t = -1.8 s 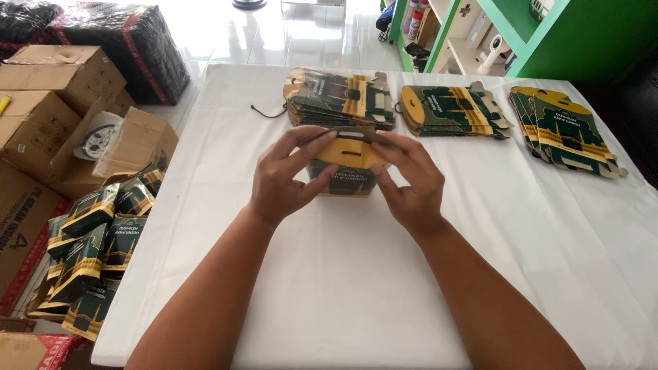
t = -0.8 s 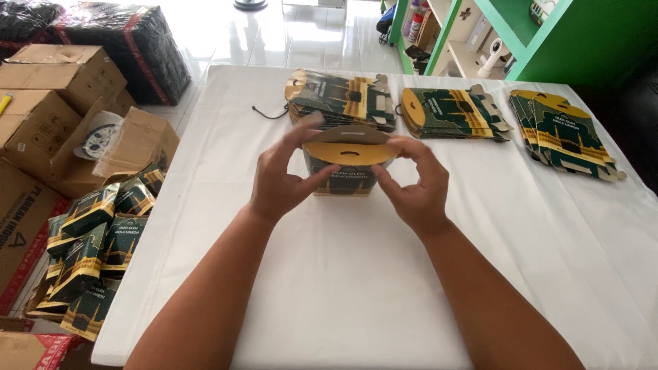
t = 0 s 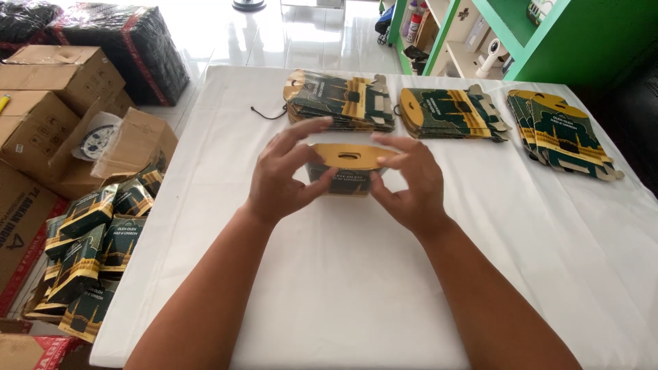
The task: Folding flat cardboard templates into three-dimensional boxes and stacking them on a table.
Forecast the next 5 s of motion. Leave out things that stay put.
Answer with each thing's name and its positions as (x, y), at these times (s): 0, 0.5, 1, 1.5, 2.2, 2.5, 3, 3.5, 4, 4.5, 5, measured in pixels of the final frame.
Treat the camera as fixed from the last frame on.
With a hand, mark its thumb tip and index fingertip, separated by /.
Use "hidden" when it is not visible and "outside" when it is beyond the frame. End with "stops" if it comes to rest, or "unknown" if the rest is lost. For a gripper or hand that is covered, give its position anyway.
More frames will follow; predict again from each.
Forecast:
green and gold cardboard gift box: (347, 169) (341, 170) (332, 171) (175, 161) (57, 289) stops
green and gold cardboard gift box: (450, 110) (450, 110) (450, 110) (450, 110) (450, 110) (450, 110) (450, 110) (452, 109) (391, 110) (351, 151) (344, 160)
left hand: (339, 166)/(322, 164) (346, 169)/(351, 155) (349, 177)/(317, 112) (234, 179)/(233, 163) (66, 178)/(49, 170) (279, 157)/(270, 133) (345, 195)/(344, 177) (345, 193)/(343, 175) (313, 144)/(323, 140) (332, 150)/(333, 140) (376, 207)/(320, 111)
right hand: (369, 171)/(377, 165) (354, 175)/(348, 150) (371, 174)/(396, 137) (350, 202)/(349, 180) (345, 207)/(342, 192) (343, 198)/(342, 185) (458, 139)/(463, 103) (462, 137)/(458, 131) (420, 123)/(417, 108) (370, 160)/(370, 152) (348, 187)/(358, 126)

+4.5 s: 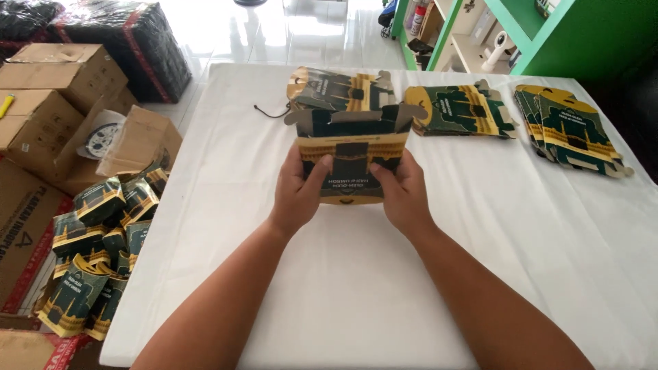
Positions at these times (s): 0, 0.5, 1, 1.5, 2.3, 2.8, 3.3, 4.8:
green and gold cardboard gift box: (352, 154) (345, 165) (360, 166) (356, 176) (350, 172) (364, 163) (362, 164) (371, 158)
left hand: (331, 154)/(333, 143) (376, 213)/(320, 115) (380, 204)/(323, 123) (331, 180)/(344, 172) (332, 161)/(336, 128) (356, 194)/(355, 167) (354, 190)/(348, 156) (356, 180)/(339, 144)
right hand: (371, 163)/(370, 155) (347, 193)/(358, 129) (377, 179)/(374, 160) (367, 186)/(353, 174) (366, 203)/(364, 181) (350, 200)/(364, 166) (356, 188)/(361, 167) (401, 154)/(398, 141)

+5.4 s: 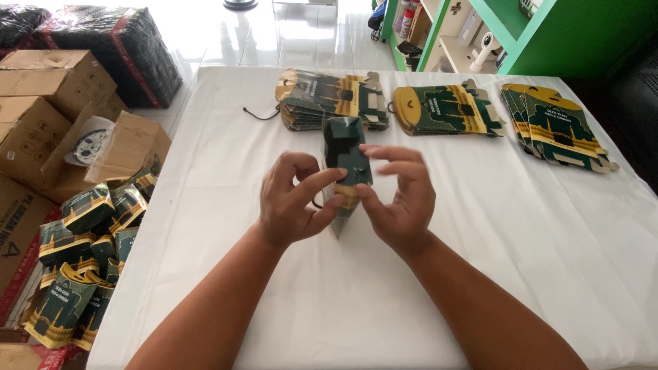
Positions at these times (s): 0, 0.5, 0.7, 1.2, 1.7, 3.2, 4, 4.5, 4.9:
green and gold cardboard gift box: (347, 170) (345, 166) (342, 164) (344, 145) (359, 165) (361, 160) (334, 163) (329, 164) (327, 156)
left hand: (341, 197)/(343, 171) (343, 201)/(347, 189) (342, 196)/(344, 186) (327, 167)/(317, 149) (343, 180)/(332, 172) (346, 179)/(328, 180) (344, 179)/(343, 158) (336, 171)/(333, 167) (339, 170)/(328, 165)
right hand: (359, 187)/(372, 170) (354, 194)/(342, 183) (351, 193)/(347, 180) (379, 197)/(398, 146) (348, 178)/(355, 169) (365, 166)/(366, 167) (348, 175)/(353, 165) (347, 172)/(341, 154) (344, 179)/(343, 160)

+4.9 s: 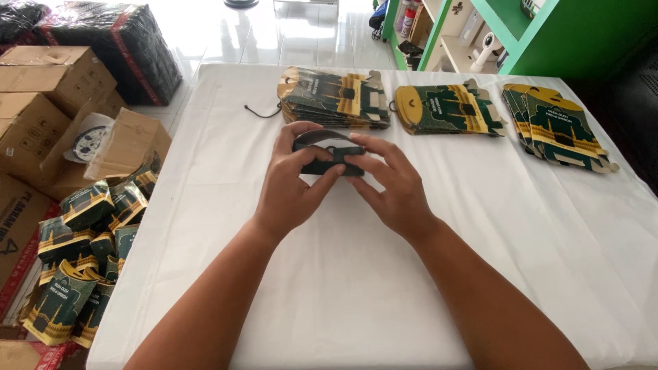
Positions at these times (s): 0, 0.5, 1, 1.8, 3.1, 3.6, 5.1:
green and gold cardboard gift box: (329, 154) (346, 143) (338, 154) (358, 172) (345, 157) (348, 168) (341, 172)
left hand: (342, 168)/(330, 164) (326, 151)/(317, 126) (363, 213)/(334, 134) (370, 214)/(353, 176) (337, 174)/(322, 133) (339, 185)/(333, 151) (342, 187)/(337, 136)
right hand: (345, 177)/(345, 158) (374, 155)/(379, 137) (369, 222)/(349, 172) (361, 182)/(371, 151) (361, 175)/(376, 126) (364, 183)/(368, 151) (334, 195)/(352, 152)

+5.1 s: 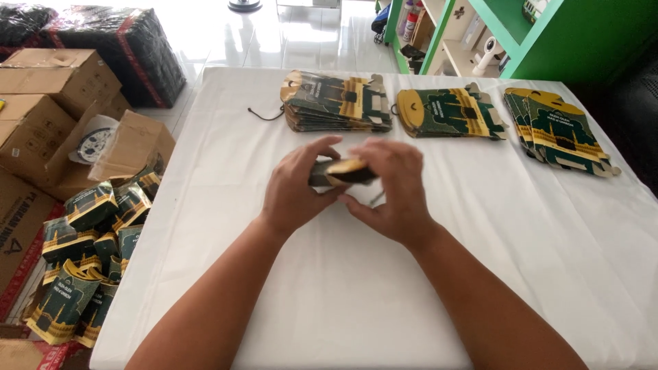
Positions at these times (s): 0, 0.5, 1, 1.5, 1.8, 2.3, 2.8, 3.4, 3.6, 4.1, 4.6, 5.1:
green and gold cardboard gift box: (343, 173) (333, 152) (345, 174) (333, 162) (333, 160) (338, 162) (338, 160) (341, 166) (343, 168) (349, 167) (360, 154) (60, 182)
left hand: (345, 188)/(340, 137) (344, 173)/(307, 118) (353, 193)/(337, 137) (346, 177)/(323, 155) (330, 165)/(327, 147) (326, 166)/(314, 150) (324, 164)/(271, 106) (335, 169)/(314, 167) (337, 168)/(340, 151) (346, 165)/(340, 151) (330, 191)/(318, 155) (19, 203)/outside
right hand: (336, 196)/(354, 153) (387, 142)/(393, 143) (367, 198)/(352, 182) (364, 169)/(367, 149) (363, 167)/(364, 141) (361, 169)/(368, 145) (369, 163)/(399, 119) (361, 169)/(371, 162) (354, 174)/(360, 153) (362, 169)/(373, 146) (350, 192)/(357, 167) (344, 206)/(337, 192)

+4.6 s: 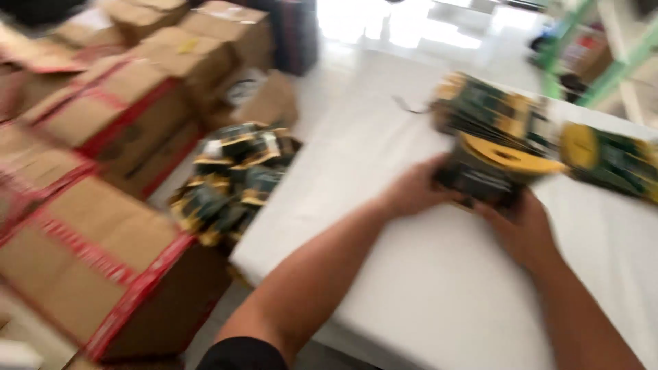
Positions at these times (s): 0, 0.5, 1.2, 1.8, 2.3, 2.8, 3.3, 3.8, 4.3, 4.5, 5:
green and gold cardboard gift box: (491, 173) (234, 111) (250, 165) stops
green and gold cardboard gift box: (615, 159) (615, 159) (615, 159) (622, 159) outside (490, 148) (491, 161) (484, 163) (512, 181) stops
left hand: (461, 197)/(459, 159) (219, 117)/(202, 115) (419, 149)/(422, 125) (477, 215)/(479, 199) (483, 210)/(482, 197) (451, 145)/(450, 120) (487, 175)/(482, 137) (495, 199)/(462, 109) (492, 199)/(506, 173) (496, 185)/(500, 173) (489, 183)/(500, 181)
right hand: (479, 206)/(493, 184) (468, 217)/(465, 201) (463, 208)/(465, 194) (623, 191)/(628, 186) outside (518, 176)/(561, 153) (511, 184)/(527, 154) (494, 188)/(540, 155) (521, 197)/(527, 176) (527, 195)/(528, 179) (518, 196)/(509, 188)

